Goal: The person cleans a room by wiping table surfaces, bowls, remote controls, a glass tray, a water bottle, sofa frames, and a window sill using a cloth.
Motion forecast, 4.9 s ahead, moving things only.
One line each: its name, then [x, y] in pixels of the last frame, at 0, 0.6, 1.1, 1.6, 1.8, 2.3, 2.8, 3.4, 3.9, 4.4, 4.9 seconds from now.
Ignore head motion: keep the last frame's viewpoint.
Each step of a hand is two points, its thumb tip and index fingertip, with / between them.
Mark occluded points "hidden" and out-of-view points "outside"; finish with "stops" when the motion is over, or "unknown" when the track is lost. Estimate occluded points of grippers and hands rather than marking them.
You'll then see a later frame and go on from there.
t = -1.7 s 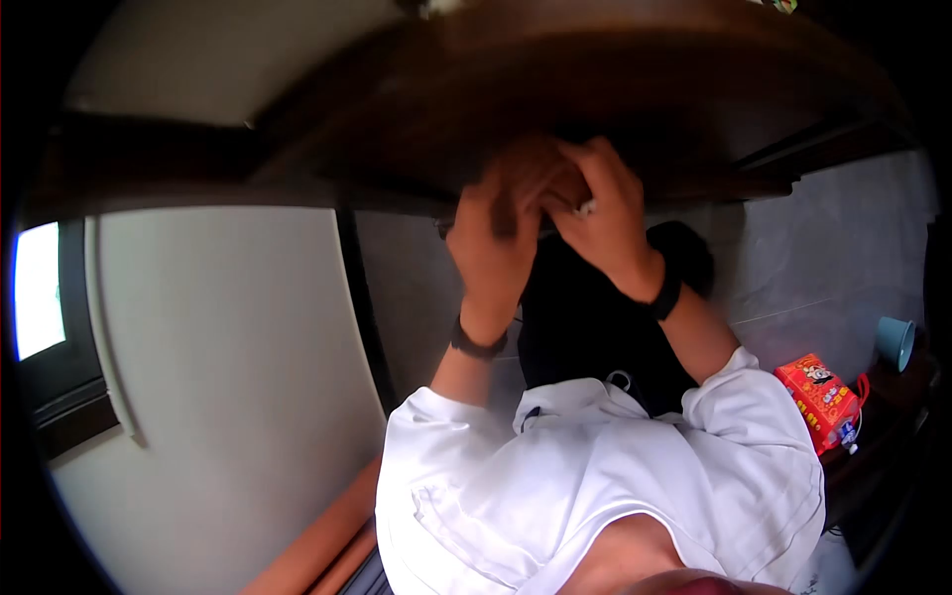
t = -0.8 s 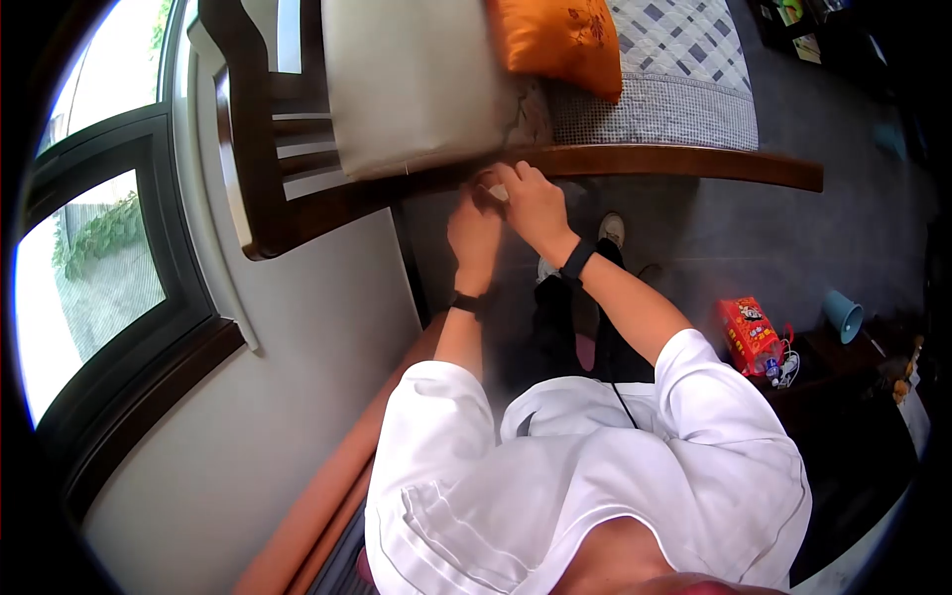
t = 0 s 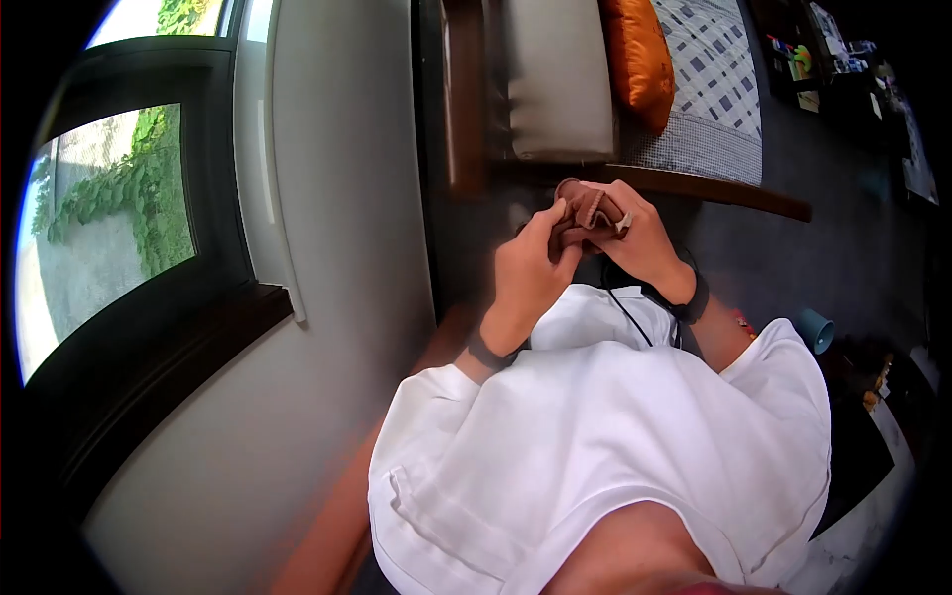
brown cloth: [585, 217] [477, 95] [474, 38] [480, 170] [482, 202] [477, 165] outside outside outside outside outside
left hand: [574, 237]/[561, 200] [454, 98]/[444, 68] [452, 27]/[447, 15] [468, 169]/[474, 132] [465, 202]/[478, 167] [468, 161]/[483, 127] outside outside outside outside outside
right hand: [584, 230]/[581, 187] [476, 104]/[488, 69] [469, 28]/[482, 2] [476, 170]/[506, 135] [475, 209]/[511, 181] [472, 174]/[510, 138] outside outside outside outside outside

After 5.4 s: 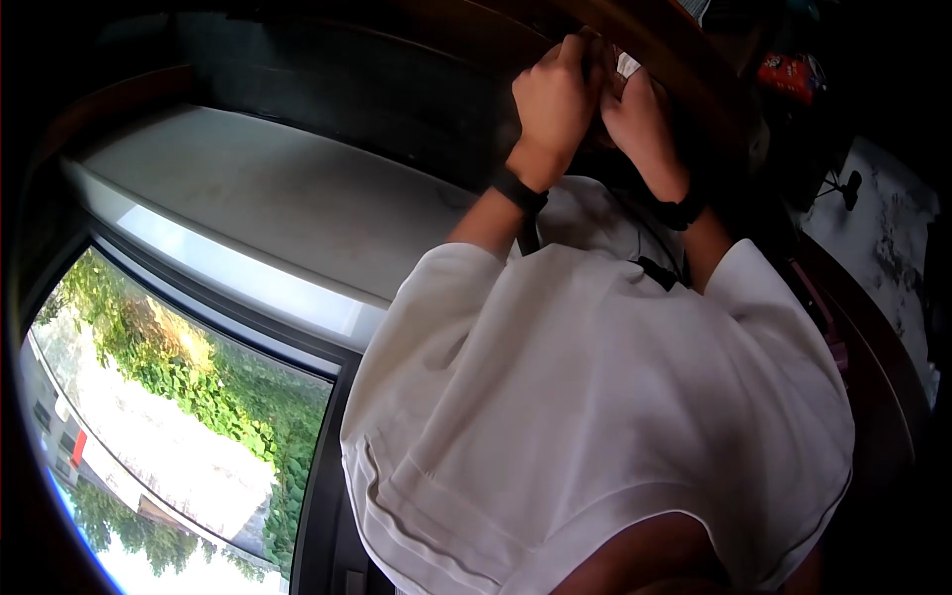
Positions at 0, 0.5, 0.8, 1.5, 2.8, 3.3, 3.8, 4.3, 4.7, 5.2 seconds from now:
brown cloth: [608, 67] [654, 96] [616, 81] [679, 137] [447, 261] [450, 365] [362, 343] [382, 347] [308, 322] [351, 339]
left hand: [598, 58]/[584, 52] [640, 83]/[629, 83] [615, 67]/[606, 64] [674, 125]/[672, 120] [456, 265]/[439, 270] [458, 363]/[451, 370] [374, 335]/[370, 343] [389, 342]/[391, 349] [320, 322]/[317, 330] [360, 338]/[359, 345]
right hand: [598, 78]/[610, 76] [641, 95]/[652, 92] [617, 78]/[628, 75] [661, 141]/[681, 131] [465, 261]/[428, 253] [446, 358]/[446, 374] [357, 341]/[358, 358] [371, 339]/[379, 358] [303, 316]/[307, 343] [342, 334]/[349, 357]

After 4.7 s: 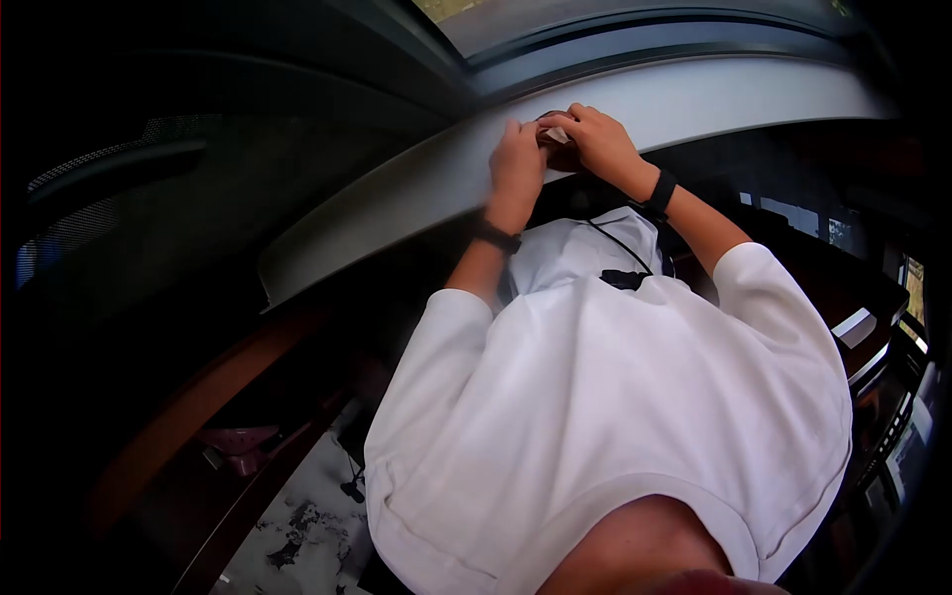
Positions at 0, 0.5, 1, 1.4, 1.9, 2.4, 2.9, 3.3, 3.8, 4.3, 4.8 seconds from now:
brown cloth: [556, 140] [502, 159] [547, 166] [527, 152] [583, 166] [572, 121] [608, 163] [629, 114] [666, 142] [674, 99] [685, 123]
left hand: [543, 146]/[540, 128] [494, 166]/[487, 150] [537, 177]/[534, 159] [516, 155]/[512, 140] [572, 172]/[568, 157] [559, 122]/[553, 108] [601, 175]/[594, 157] [614, 120]/[611, 102] [654, 152]/[652, 131] [658, 99]/[657, 82] [673, 129]/[671, 108]
right hand: [565, 145]/[544, 124] [514, 159]/[490, 145] [562, 172]/[539, 154] [543, 145]/[516, 132] [599, 173]/[573, 148] [576, 124]/[557, 101] [628, 162]/[600, 150] [641, 112]/[622, 95] [677, 143]/[658, 124] [686, 96]/[670, 74] [697, 125]/[682, 101]

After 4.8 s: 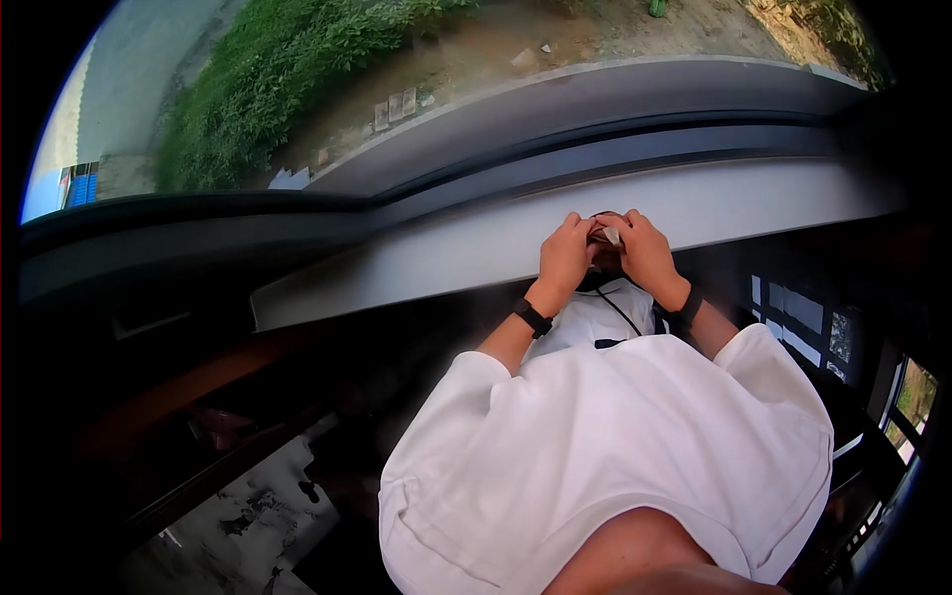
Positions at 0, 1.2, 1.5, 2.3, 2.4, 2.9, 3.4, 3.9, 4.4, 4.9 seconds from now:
brown cloth: [605, 241] [349, 188] [296, 186] [339, 190] [315, 191] [364, 149] [301, 183] [288, 188] [389, 215] [474, 183]
left hand: [594, 245]/[595, 224] [352, 188]/[324, 174] [304, 192]/[269, 178] [339, 195]/[307, 181] [316, 196]/[286, 182] [358, 161]/[322, 141] [303, 191]/[270, 179] [296, 191]/[266, 182] [390, 224]/[382, 207] [462, 184]/[462, 167]
right hand: [620, 243]/[602, 219] [365, 195]/[323, 184] [315, 198]/[268, 191] [355, 196]/[313, 187] [331, 199]/[289, 192] [404, 156]/[339, 144] [328, 189]/[271, 185] [301, 193]/[259, 192] [395, 219]/[378, 208] [486, 187]/[466, 163]

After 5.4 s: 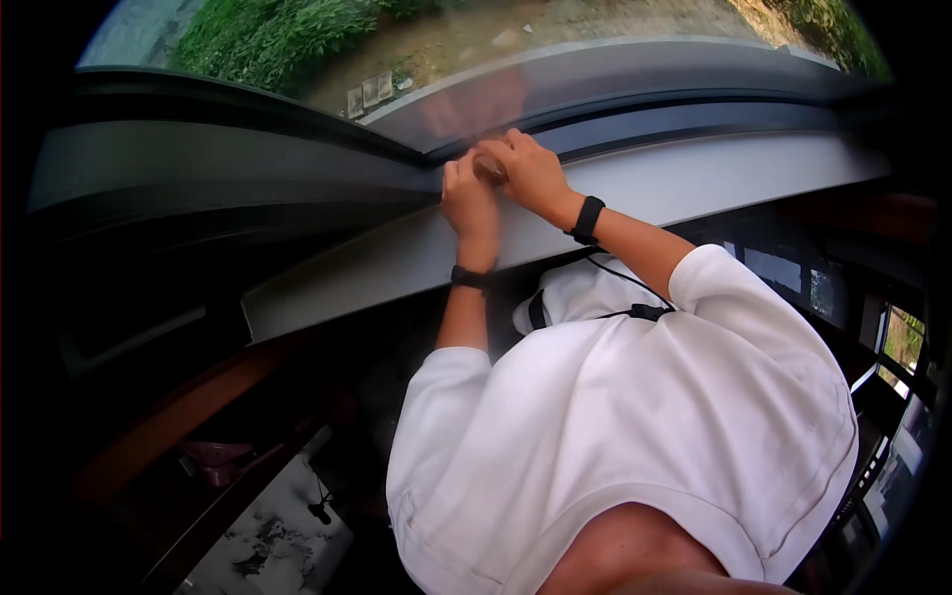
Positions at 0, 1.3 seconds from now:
brown cloth: [489, 165] [742, 114]
left hand: [483, 171]/[475, 151] [724, 120]/[732, 92]
right hand: [501, 173]/[485, 148] [743, 127]/[752, 93]

